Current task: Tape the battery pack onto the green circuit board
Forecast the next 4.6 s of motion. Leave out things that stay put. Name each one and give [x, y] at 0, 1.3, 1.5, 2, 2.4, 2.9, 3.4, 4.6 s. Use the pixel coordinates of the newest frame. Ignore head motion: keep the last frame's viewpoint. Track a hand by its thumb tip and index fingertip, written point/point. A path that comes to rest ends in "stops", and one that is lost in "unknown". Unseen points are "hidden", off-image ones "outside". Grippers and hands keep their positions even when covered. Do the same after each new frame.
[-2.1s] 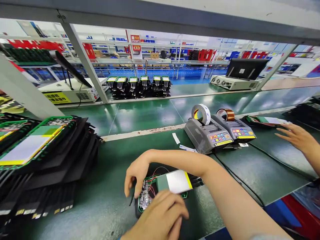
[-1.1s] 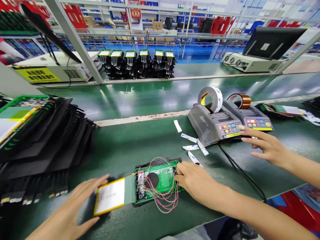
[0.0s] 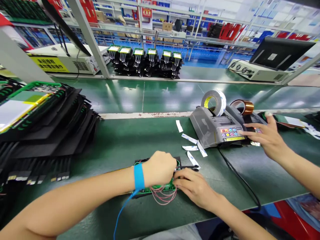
green circuit board in black casing: [158, 185] [159, 173] [159, 173] [160, 173] [160, 171] [159, 171] [156, 176] [158, 176]
strip of double-sided tape: hidden [228, 150] [228, 150] [228, 150] [228, 149] [259, 120] [164, 182] [164, 177]
right hand: [178, 184]/[172, 186] [179, 191]/[176, 185] [178, 190]/[180, 186] [173, 192]/[179, 186] [234, 151]/[231, 152] [237, 138]/[257, 122] [161, 193]/[165, 179] [161, 162]/[159, 148]

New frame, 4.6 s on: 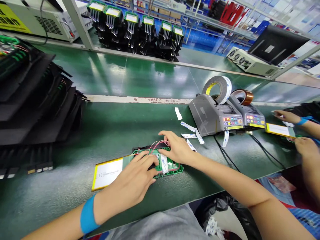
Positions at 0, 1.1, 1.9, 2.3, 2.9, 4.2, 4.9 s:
white tape backing paper: hidden hidden hidden [166, 165] [186, 167] hidden hidden
left hand: [154, 177]/[160, 177] [154, 177]/[160, 176] [155, 176]/[157, 178] [155, 176]/[157, 177] [156, 176]/[159, 175] [146, 157]/[159, 156] [147, 154]/[162, 152]
right hand: [160, 150]/[159, 135] [160, 154]/[161, 156] [166, 152]/[163, 153] [164, 153]/[163, 152] [201, 163]/[201, 167] [176, 150]/[170, 147] [176, 151]/[171, 148]

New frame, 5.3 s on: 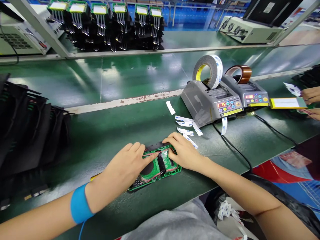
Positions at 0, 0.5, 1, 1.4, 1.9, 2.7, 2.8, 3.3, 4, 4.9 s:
green circuit board in black casing: [155, 167] [153, 167] [154, 168] [146, 170] [137, 180] [144, 172] [145, 172] [145, 171] [155, 167] [153, 167]
white battery pack with yellow edges: [95, 177] [95, 177] [95, 177] [111, 189] [127, 183] [159, 171] [162, 171] [163, 168] [162, 166] [158, 166]
left hand: [138, 161]/[157, 154] [138, 161]/[154, 154] [145, 169]/[153, 163] [121, 191]/[122, 162] unknown
right hand: [171, 149]/[164, 145] [165, 168]/[160, 152] [164, 168]/[160, 154] [160, 171]/[157, 155] [129, 206]/[117, 161] [166, 191]/[172, 149] [169, 189]/[173, 150] [169, 186]/[175, 151] [169, 179]/[162, 150] [162, 179]/[154, 164]

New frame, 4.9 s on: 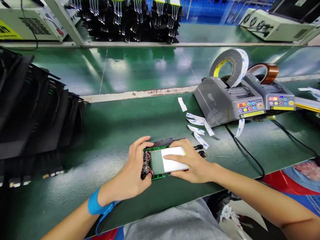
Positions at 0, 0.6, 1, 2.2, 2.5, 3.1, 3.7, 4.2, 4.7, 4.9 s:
left hand: [147, 172]/[153, 146] [151, 167]/[153, 148] [149, 166]/[152, 148] [143, 171]/[154, 160] [143, 173]/[153, 163] [138, 182]/[151, 169] [140, 189]/[151, 170] [139, 191]/[149, 169] [140, 190]/[150, 169] [142, 190]/[153, 169]
right hand: [172, 174]/[166, 159] [173, 174]/[166, 159] [173, 174]/[167, 159] [174, 173]/[168, 159] [174, 173]/[169, 159] [173, 173]/[168, 159] [170, 173]/[163, 156] [169, 176]/[161, 157] [169, 177]/[159, 154] [169, 171]/[159, 150]

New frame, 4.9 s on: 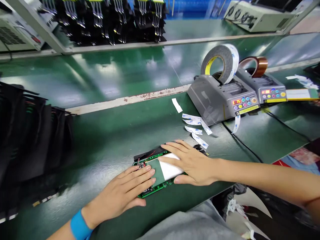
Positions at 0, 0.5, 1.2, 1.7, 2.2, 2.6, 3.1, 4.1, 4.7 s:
green circuit board in black casing: [160, 171] [162, 176] [161, 174] [161, 171] [162, 168] [162, 172] [159, 174] [161, 172] [158, 178]
piece of amber tape: hidden hidden hidden [303, 109] [286, 114] [159, 158] stops
left hand: [145, 203]/[154, 179] [143, 163]/[144, 148] [143, 169]/[150, 164] unknown
right hand: [171, 180]/[158, 158] [146, 155]/[148, 156] [161, 157]/[156, 158] [264, 117]/[255, 118] [260, 112]/[259, 116] [157, 169]/[159, 166] [155, 165]/[155, 160] [158, 169]/[156, 162] [162, 173]/[155, 162]

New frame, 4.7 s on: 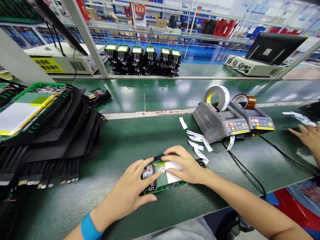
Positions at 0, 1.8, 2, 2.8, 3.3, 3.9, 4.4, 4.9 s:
green circuit board in black casing: [164, 175] hidden outside outside outside outside outside outside
white battery pack with yellow edges: [170, 173] hidden outside hidden outside outside outside outside
piece of amber tape: [162, 167] outside stops

